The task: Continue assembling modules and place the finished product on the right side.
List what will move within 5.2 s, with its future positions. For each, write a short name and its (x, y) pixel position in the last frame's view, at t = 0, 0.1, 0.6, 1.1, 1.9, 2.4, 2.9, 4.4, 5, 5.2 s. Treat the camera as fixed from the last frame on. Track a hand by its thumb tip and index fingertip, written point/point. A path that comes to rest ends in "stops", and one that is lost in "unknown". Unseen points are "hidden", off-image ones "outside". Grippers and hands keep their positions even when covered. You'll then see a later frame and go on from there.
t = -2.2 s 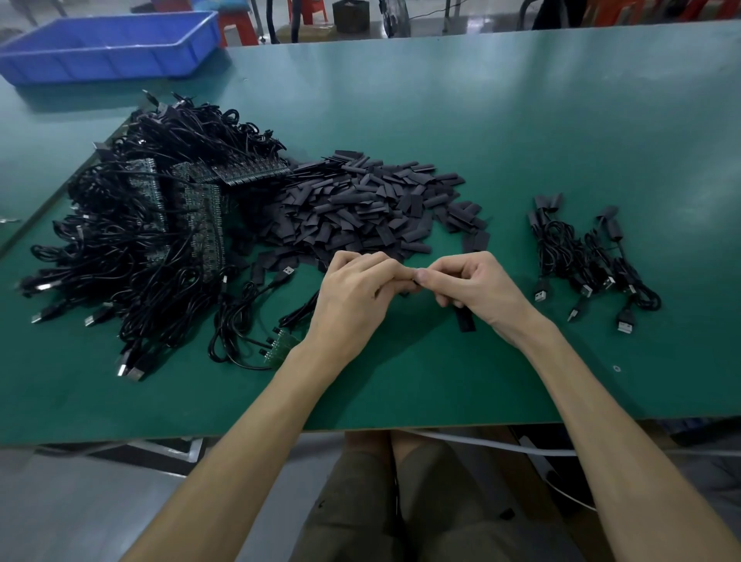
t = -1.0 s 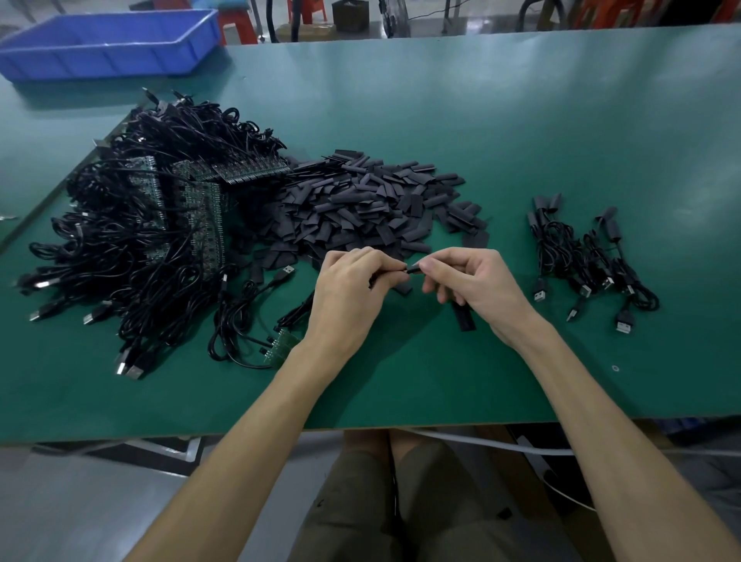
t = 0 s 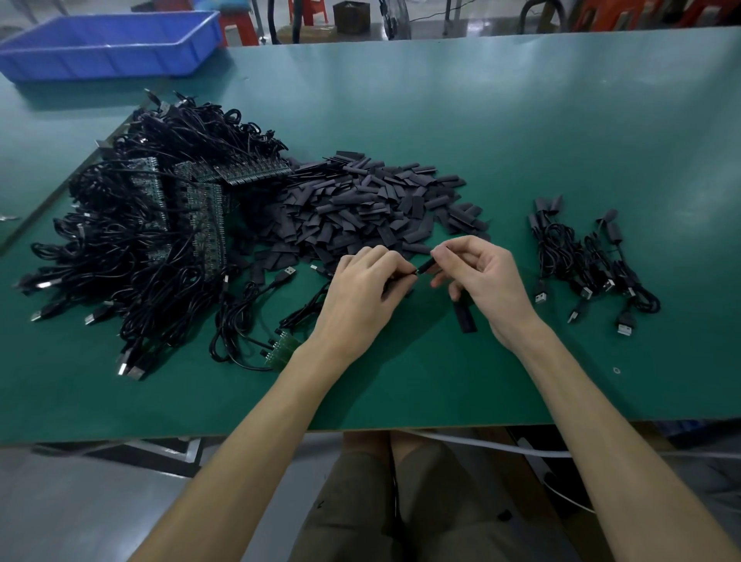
flat black sleeve: (430, 263) (429, 263) (427, 264) (433, 263) (425, 265) (423, 273) (424, 277) (423, 271) (436, 258) (452, 248)
right hand: (434, 251)/(434, 256) (432, 259)/(432, 255) (427, 259)/(425, 259) (427, 265)/(423, 259) (425, 259)/(419, 268) (421, 270)/(418, 278) (419, 273)/(418, 283) (423, 265)/(423, 271) (449, 239)/(432, 261) (466, 233)/(449, 250)

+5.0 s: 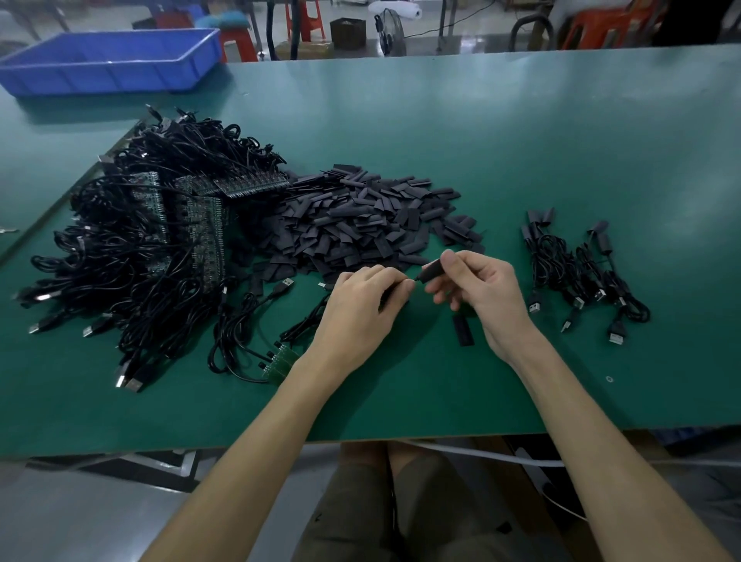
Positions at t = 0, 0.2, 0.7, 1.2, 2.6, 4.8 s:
black USB cable with small circuit board: (391, 291) (397, 292) (400, 277) (417, 280) (417, 302) (541, 259)
flat black sleeve: (433, 270) (448, 260) (451, 258) (440, 264) (437, 259) (525, 221)
left hand: (409, 282)/(407, 288) (417, 290)/(410, 280) (417, 271)/(415, 268) (438, 270)/(420, 294) (427, 259)/(419, 302) (506, 253)/(534, 248)
right hand: (445, 252)/(429, 273) (461, 246)/(445, 262) (465, 247)/(445, 253) (449, 257)/(440, 245) (445, 263)/(445, 254) unknown

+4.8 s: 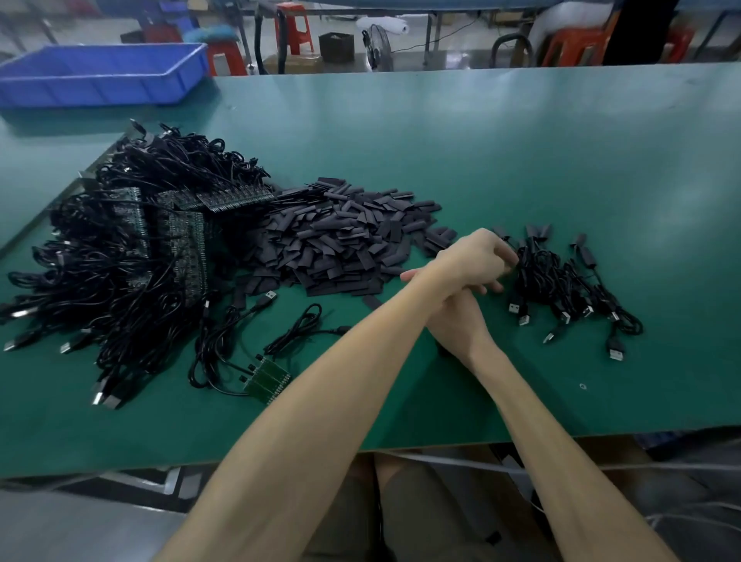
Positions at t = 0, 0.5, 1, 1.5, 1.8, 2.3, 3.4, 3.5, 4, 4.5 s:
black USB cable with small circuit board: (222, 333) (222, 333) (327, 287) (350, 256) (366, 260) (390, 273) (391, 274) (395, 271) (400, 263) (406, 258)
green circuit board panel with black cables: (267, 380) (267, 380) (313, 341) (382, 284) (392, 288) (402, 285) (400, 289) (402, 287) (409, 280) (390, 293)
left hand: (483, 266)/(510, 261) (348, 300)/(325, 289) (327, 298)/(314, 307) (357, 257)/(354, 263) (380, 263)/(371, 278) (398, 280)/(397, 280) (399, 278)/(389, 283) (402, 272)/(397, 274) (411, 272)/(403, 259) (379, 304)/(380, 297)

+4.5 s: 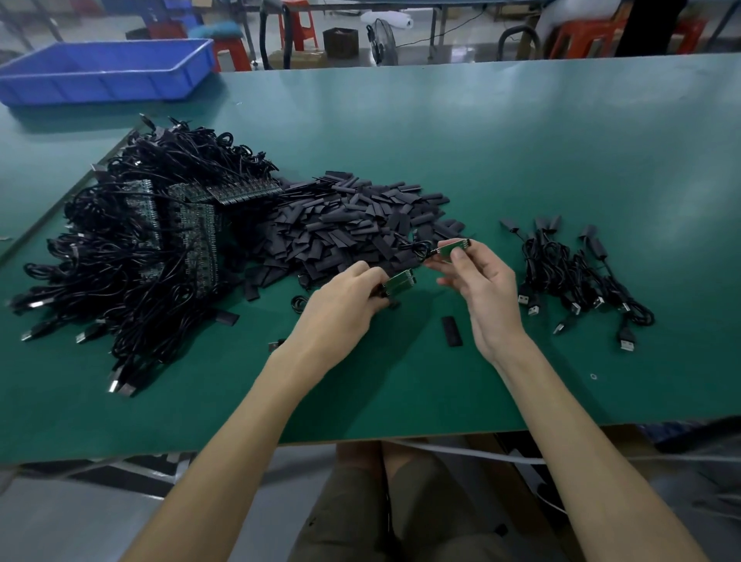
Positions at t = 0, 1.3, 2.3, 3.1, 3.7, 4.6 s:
black USB cable with small circuit board: (415, 248) (398, 233) (357, 271) (365, 280) (375, 281) (373, 286)
green circuit board panel with black cables: (399, 283) (323, 304) hidden hidden hidden hidden
left hand: (388, 294)/(388, 287) (414, 230)/(411, 233) (372, 267)/(370, 278) (379, 273)/(380, 289) (376, 274)/(373, 297) (374, 277)/(367, 299)
right hand: (453, 253)/(441, 246) (412, 274)/(420, 257) (426, 273)/(414, 265) (415, 277)/(417, 270) (416, 278)/(416, 272) (410, 285)/(411, 277)

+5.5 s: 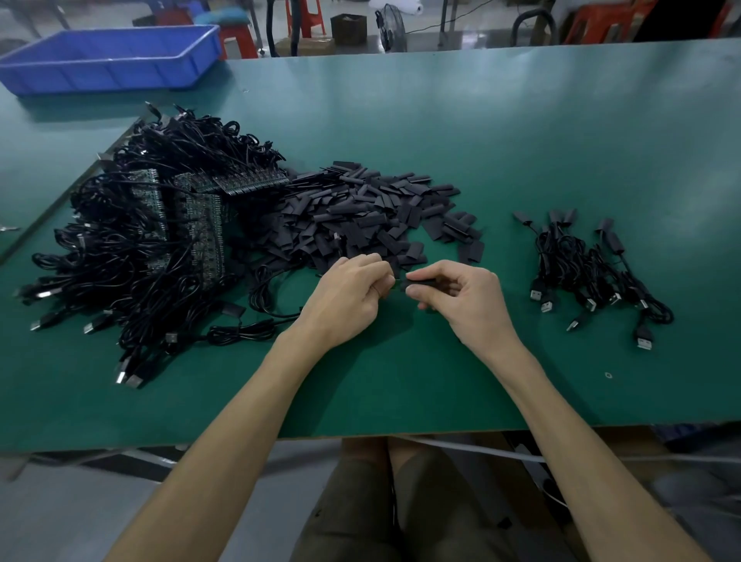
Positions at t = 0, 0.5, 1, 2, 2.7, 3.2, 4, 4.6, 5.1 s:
flat black sleeve: (421, 282) (424, 272) (422, 276) (419, 285) (424, 288) (419, 287) (410, 267) (410, 266) (408, 276)
left hand: (380, 274)/(379, 294) (403, 272)/(398, 273) (398, 273)/(396, 281) (400, 280)/(398, 288) (401, 285)/(400, 283) (389, 287)/(391, 286) (391, 273)/(389, 280) (393, 273)/(391, 279) (389, 281)/(388, 285)
right hand: (408, 291)/(409, 280) (429, 261)/(427, 282) (426, 267)/(423, 272) (411, 288)/(412, 272) (413, 291)/(415, 275) (405, 293)/(407, 274) (427, 275)/(426, 262) (420, 270)/(428, 248) (412, 279)/(417, 271)

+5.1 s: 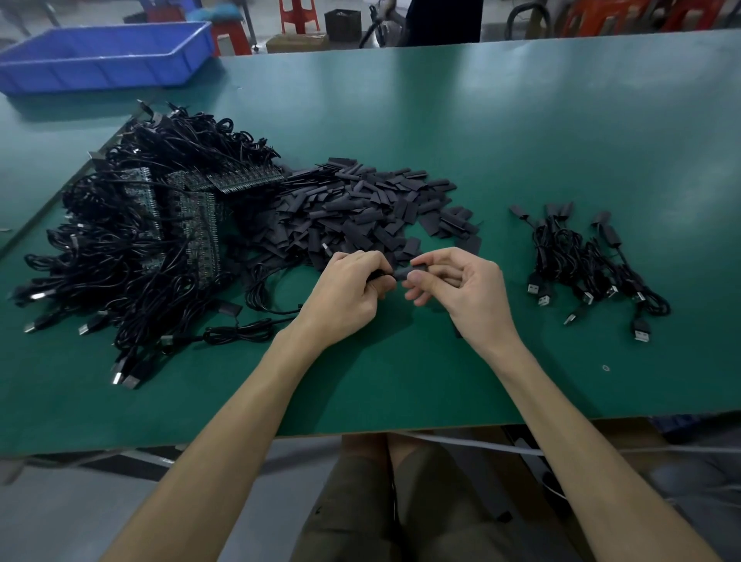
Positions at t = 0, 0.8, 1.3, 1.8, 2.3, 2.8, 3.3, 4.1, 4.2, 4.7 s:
black USB cable with small circuit board: (376, 276) (381, 272) (401, 248) (407, 240) (512, 231) (525, 237) (555, 239) (535, 251) stops
flat black sleeve: (406, 272) (415, 266) (437, 248) (444, 240) (484, 226) (522, 212) (535, 187) (514, 214) stops
green circuit board panel with black cables: hidden hidden hidden hidden (328, 306) (328, 306) (328, 306) (331, 308) (337, 309) (392, 288)
left hand: (387, 277)/(386, 281) (402, 272)/(393, 266) (394, 252)/(392, 237) (406, 242)/(400, 236) (537, 210)/(517, 222) (520, 230)/(510, 232) (544, 245)/(547, 244) (327, 321)/(304, 310) (330, 317)/(316, 309) (388, 291)/(389, 298)
right hand: (410, 275)/(415, 266) (429, 261)/(426, 261) (453, 251)/(446, 247) (467, 241)/(453, 241) (441, 274)/(434, 276) (436, 289)/(437, 294) (434, 288)/(424, 284) (413, 275)/(408, 270) (410, 275)/(405, 270) (403, 288)/(402, 282)

